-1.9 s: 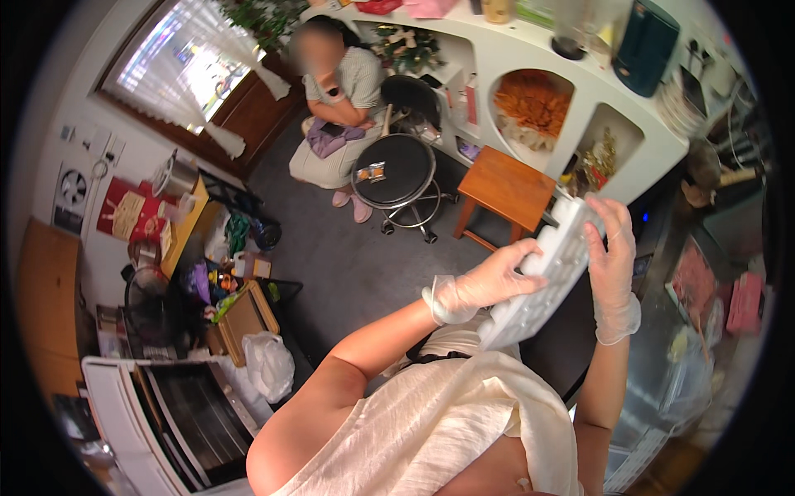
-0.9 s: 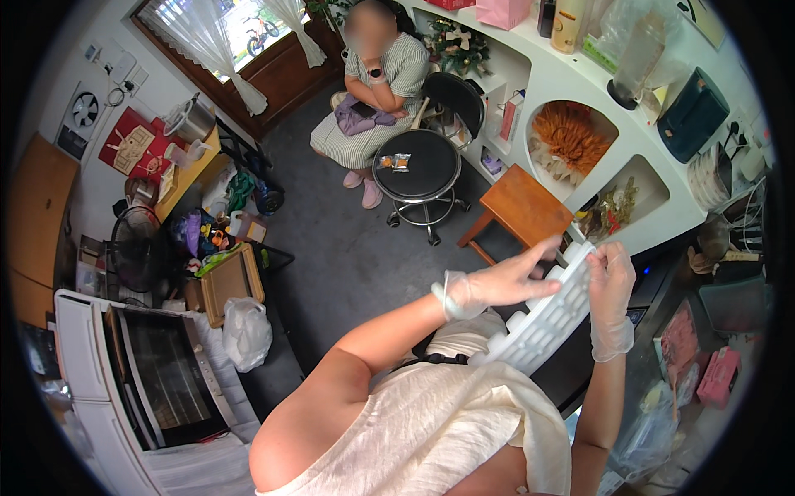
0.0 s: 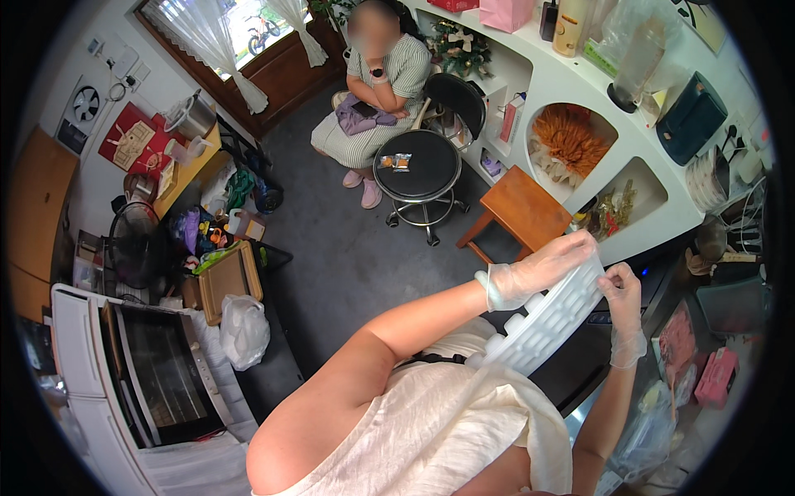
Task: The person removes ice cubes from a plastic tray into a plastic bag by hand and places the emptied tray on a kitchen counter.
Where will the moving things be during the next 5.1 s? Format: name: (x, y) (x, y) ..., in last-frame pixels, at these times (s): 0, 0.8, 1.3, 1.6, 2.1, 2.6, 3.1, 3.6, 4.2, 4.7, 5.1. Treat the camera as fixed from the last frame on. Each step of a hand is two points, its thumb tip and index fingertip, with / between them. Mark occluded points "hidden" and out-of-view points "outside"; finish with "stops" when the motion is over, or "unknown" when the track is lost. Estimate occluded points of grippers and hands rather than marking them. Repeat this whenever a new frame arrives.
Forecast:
stack of translucent plastic compartment trays: (547, 315) (544, 313) (545, 311) (547, 308) (542, 309) (539, 310) (544, 308) (547, 307) (558, 298) (564, 290) (553, 269)
left hand: (590, 250)/(592, 260) (582, 241)/(588, 255) (561, 258)/(579, 248) (561, 260)/(581, 248) (556, 261)/(573, 244) (549, 262)/(566, 240) (556, 265)/(574, 241) (556, 263)/(567, 233) (545, 301)/(555, 276) (554, 284)/(566, 251) (537, 261)/(541, 233)
right hand: (598, 284)/(606, 283) (571, 320)/(568, 325) (582, 313)/(587, 309) (531, 304)/(535, 315) (533, 303)/(529, 316) (565, 304)/(558, 306) (553, 334)/(553, 337) (557, 337)/(556, 350) (564, 328)/(560, 332) (572, 331)/(573, 336) (582, 313)/(605, 297)

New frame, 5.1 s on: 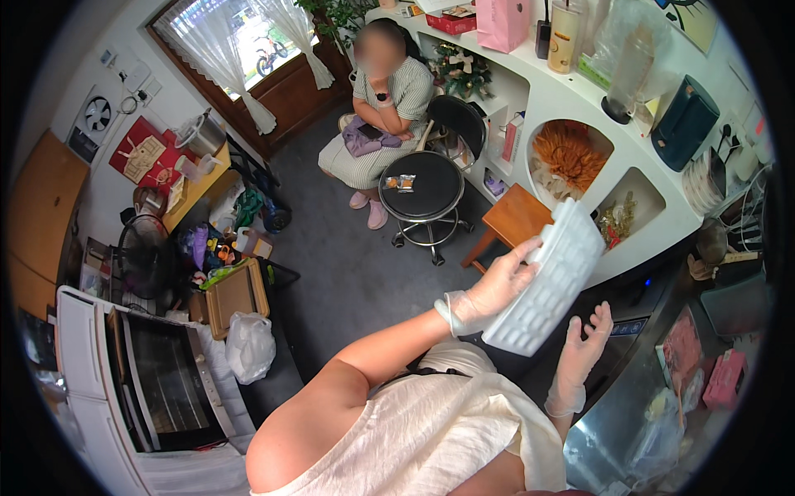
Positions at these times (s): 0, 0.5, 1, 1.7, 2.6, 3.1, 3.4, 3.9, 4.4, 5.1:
stack of translucent plastic compartment trays: (550, 278) (532, 274) (537, 263) (526, 253) (520, 271) (536, 272) (550, 275) (581, 293) (591, 310) (609, 318)
left hand: (534, 270)/(538, 243) (523, 279)/(526, 249) (534, 276)/(531, 236) (519, 269)/(518, 227) (496, 287)/(504, 243) (506, 284)/(509, 244) (506, 288)/(508, 251) (538, 298)/(545, 285) (576, 295)/(586, 280) (596, 311)/(605, 289)
right hand: (581, 321)/(603, 303) (501, 313)/(505, 319) (529, 305)/(526, 308) (521, 301)/(520, 306) (531, 318)/(535, 318) (542, 322)/(541, 330) (562, 328)/(561, 334) (591, 375)/(593, 377) outside (633, 465)/(637, 478)

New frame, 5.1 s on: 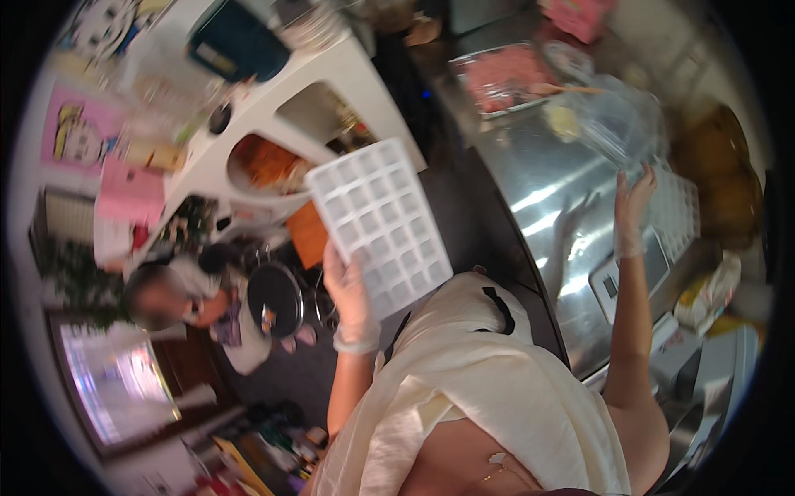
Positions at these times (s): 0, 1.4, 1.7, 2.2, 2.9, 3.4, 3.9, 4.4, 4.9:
stack of translucent plastic compartment trays: (379, 228) (362, 338) (371, 337) (373, 342) (376, 321) (378, 312) (367, 306) (366, 300) (347, 300)
left hand: (359, 252)/(344, 229) (316, 305)/(299, 277) (324, 292)/(321, 277) (304, 291)/(325, 280) (307, 285)/(316, 276) (307, 288)/(308, 273) (304, 296)/(290, 270) (328, 316)/(296, 283) (338, 354)/(307, 326)
right hand: (623, 172)/(646, 164) (317, 275)/(323, 267) (330, 272)/(337, 266) (335, 277)/(337, 272) (367, 248)/(367, 241) (384, 226)/(392, 221) (413, 270)/(419, 274) (421, 278)/(427, 283) (391, 279)/(390, 273)

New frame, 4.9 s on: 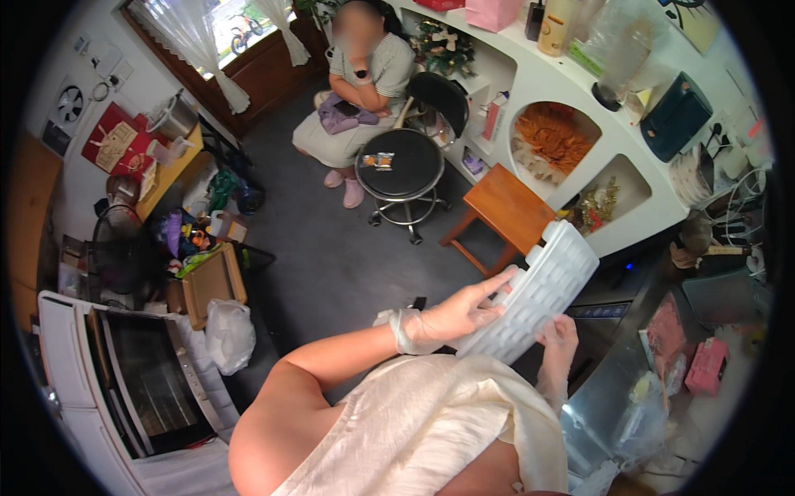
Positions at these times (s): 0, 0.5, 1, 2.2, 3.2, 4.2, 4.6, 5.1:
stack of translucent plastic compartment trays: (537, 295) (548, 276) (552, 278) (547, 273) (540, 270) (535, 250) (536, 248) (520, 248)
left hand: (501, 313)/(513, 268) (519, 307)/(532, 267) (519, 302)/(539, 263) (518, 286)/(531, 253) (511, 286)/(520, 274) (499, 254)/(507, 247) (497, 248)/(505, 243) (497, 250)/(500, 242)
right hand: (549, 321)/(552, 318) (523, 297)/(531, 292) (537, 292)/(538, 282) (531, 316)/(531, 322) (548, 314)/(551, 318) (537, 315)/(540, 323) (539, 318)/(540, 322) (546, 307)/(552, 300)

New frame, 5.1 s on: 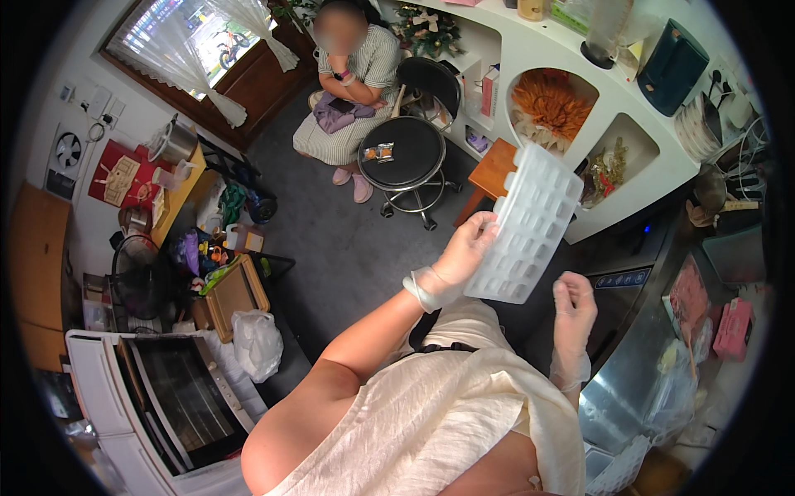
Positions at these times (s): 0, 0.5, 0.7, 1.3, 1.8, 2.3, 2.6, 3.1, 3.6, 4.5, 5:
stack of translucent plastic compartment trays: (524, 226) (549, 255) (550, 244) (501, 213) (550, 245) (582, 264) (577, 256) (569, 259) (552, 249) (569, 274) (567, 285)
translucent plastic compartment tray: hidden hidden hidden (661, 272) (671, 438) (621, 474) (626, 470) stops
left hand: (500, 231)/(502, 221) (529, 272)/(528, 255) (531, 276)/(530, 254) (476, 224)/(475, 215) (519, 236)/(524, 230) (562, 260)/(567, 252) (556, 270)/(555, 254) (549, 296)/(548, 278) (533, 283)/(523, 272) (537, 274)/(540, 250) (539, 288)/(550, 262)
right hand: (558, 285)/(563, 277) (507, 294)/(507, 293) (517, 292)/(512, 290) (641, 313)/(636, 317) (661, 437)/(660, 438) (600, 490)/(602, 489) (644, 422)/(642, 425) (560, 274)/(553, 275) (541, 267)/(533, 268) (566, 276)/(568, 274) (613, 261)/(625, 249)

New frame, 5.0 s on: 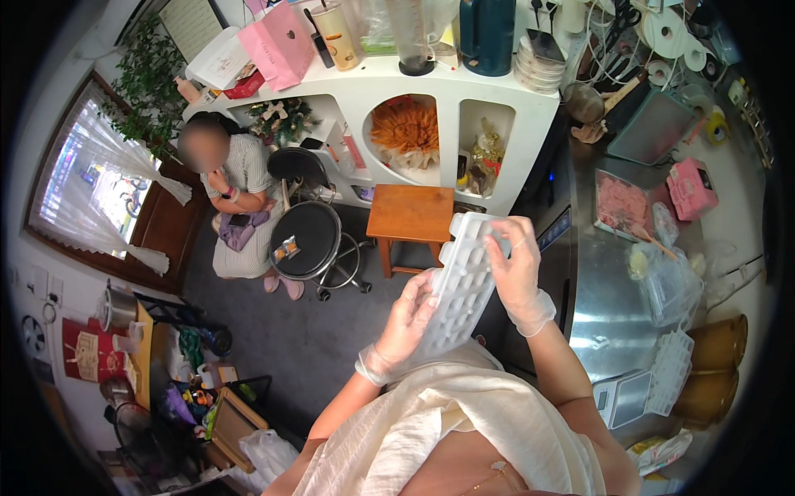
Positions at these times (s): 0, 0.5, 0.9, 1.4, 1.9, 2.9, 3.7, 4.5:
stack of translucent plastic compartment trays: (460, 285) (462, 285) (445, 285) (440, 292) (438, 293) (445, 264) (557, 247) (655, 269)
translucent plastic compartment tray: hidden hidden hidden hidden hidden hidden (571, 243) (642, 319)
left hand: (437, 301)/(436, 274) (440, 307)/(439, 280) (431, 308)/(427, 283) (419, 304)/(418, 283) (418, 305)/(416, 284) (405, 269)/(413, 259) (524, 243)/(528, 238) (634, 297)/(634, 289)
right hand: (489, 240)/(493, 224) (499, 233)/(502, 225) (485, 243)/(489, 237) (490, 252)/(497, 244) (494, 258)/(498, 253) (485, 289)/(488, 285) (584, 308)/(594, 312) (636, 360)/(635, 357)

